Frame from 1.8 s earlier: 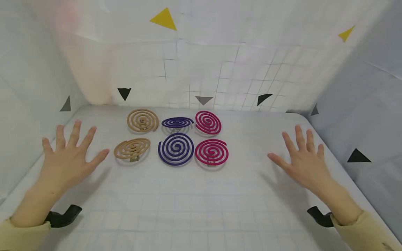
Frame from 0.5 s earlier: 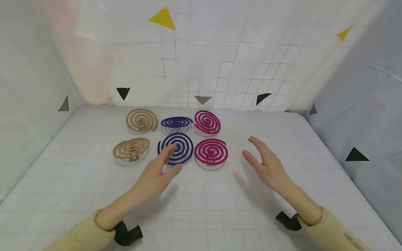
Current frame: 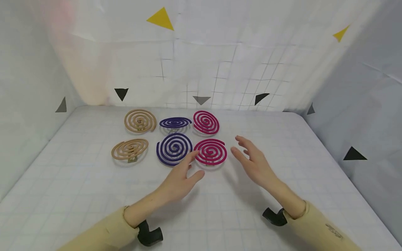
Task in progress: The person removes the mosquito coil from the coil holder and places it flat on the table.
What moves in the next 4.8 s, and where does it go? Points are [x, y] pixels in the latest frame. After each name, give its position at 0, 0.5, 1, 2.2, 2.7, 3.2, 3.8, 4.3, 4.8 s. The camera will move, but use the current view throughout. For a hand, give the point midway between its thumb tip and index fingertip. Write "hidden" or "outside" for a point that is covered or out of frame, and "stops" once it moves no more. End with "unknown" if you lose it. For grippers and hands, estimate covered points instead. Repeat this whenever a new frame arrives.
pink mosquito coil: [210, 152] [210, 152] [210, 152] [211, 151] [212, 150] [212, 147] [213, 146] [219, 142] [227, 140]
left hand: [205, 160] [207, 162] [205, 163] [206, 162] [206, 161] [206, 160] [207, 160] [213, 155] [220, 150]
right hand: [237, 143] [234, 147] [230, 151] [228, 155] [228, 153] [230, 152] [229, 153] [237, 149] [245, 147]

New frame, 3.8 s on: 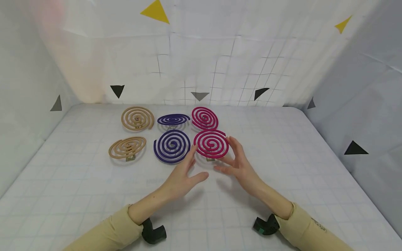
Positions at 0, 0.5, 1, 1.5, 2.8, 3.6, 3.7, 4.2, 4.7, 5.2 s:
pink mosquito coil: [212, 144] [218, 139] [226, 137] [232, 135] [255, 120] [254, 116] [254, 115] [250, 115] [248, 117] [248, 118]
left hand: [206, 158] [212, 152] [220, 147] [225, 144] [252, 126] [252, 116] [252, 116] [246, 113] stops
right hand: [229, 150] [237, 146] [245, 143] [251, 139] [275, 121] [274, 115] [273, 114] [269, 115] [266, 117] [266, 117]

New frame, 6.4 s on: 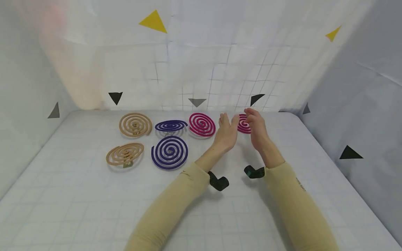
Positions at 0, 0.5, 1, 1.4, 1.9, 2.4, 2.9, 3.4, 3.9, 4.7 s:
left hand: [235, 114] [206, 112] [195, 115] [195, 116] [195, 117] [199, 118] unknown
right hand: [252, 114] [236, 114] [230, 117] [227, 120] [226, 121] unknown

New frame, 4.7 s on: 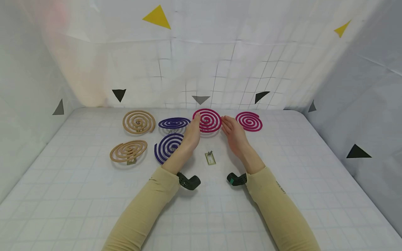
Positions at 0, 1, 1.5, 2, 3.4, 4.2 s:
pink mosquito coil: [207, 121] [216, 119] [227, 121] [239, 122] [258, 134] [257, 141]
left hand: [202, 115] [209, 113] [221, 115] [233, 118] [256, 129] [257, 136]

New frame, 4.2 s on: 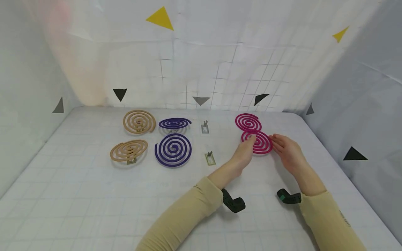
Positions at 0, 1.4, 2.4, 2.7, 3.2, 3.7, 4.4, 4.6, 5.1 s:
left hand: [257, 137] [255, 139] [256, 136] [252, 132] [215, 124] [180, 136] [164, 142] stops
right hand: [280, 134] [280, 135] [280, 135] [281, 132] [267, 130] [234, 136] [201, 141] [199, 143] [196, 147]

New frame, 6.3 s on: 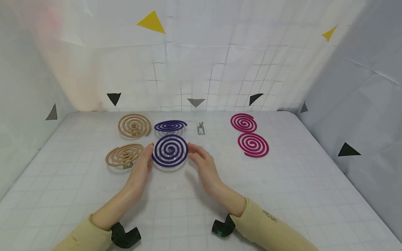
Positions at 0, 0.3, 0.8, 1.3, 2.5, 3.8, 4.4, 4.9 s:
purple mosquito coil: [170, 151] [171, 149] [172, 149] [173, 149] [206, 144] [259, 164] [267, 170] [268, 172]
left hand: [155, 145] [155, 145] [155, 145] [157, 146] [194, 140] [254, 158] [264, 168] [266, 172]
right hand: [192, 149] [193, 147] [194, 147] [195, 146] [228, 140] [282, 156] [289, 162] [289, 163]

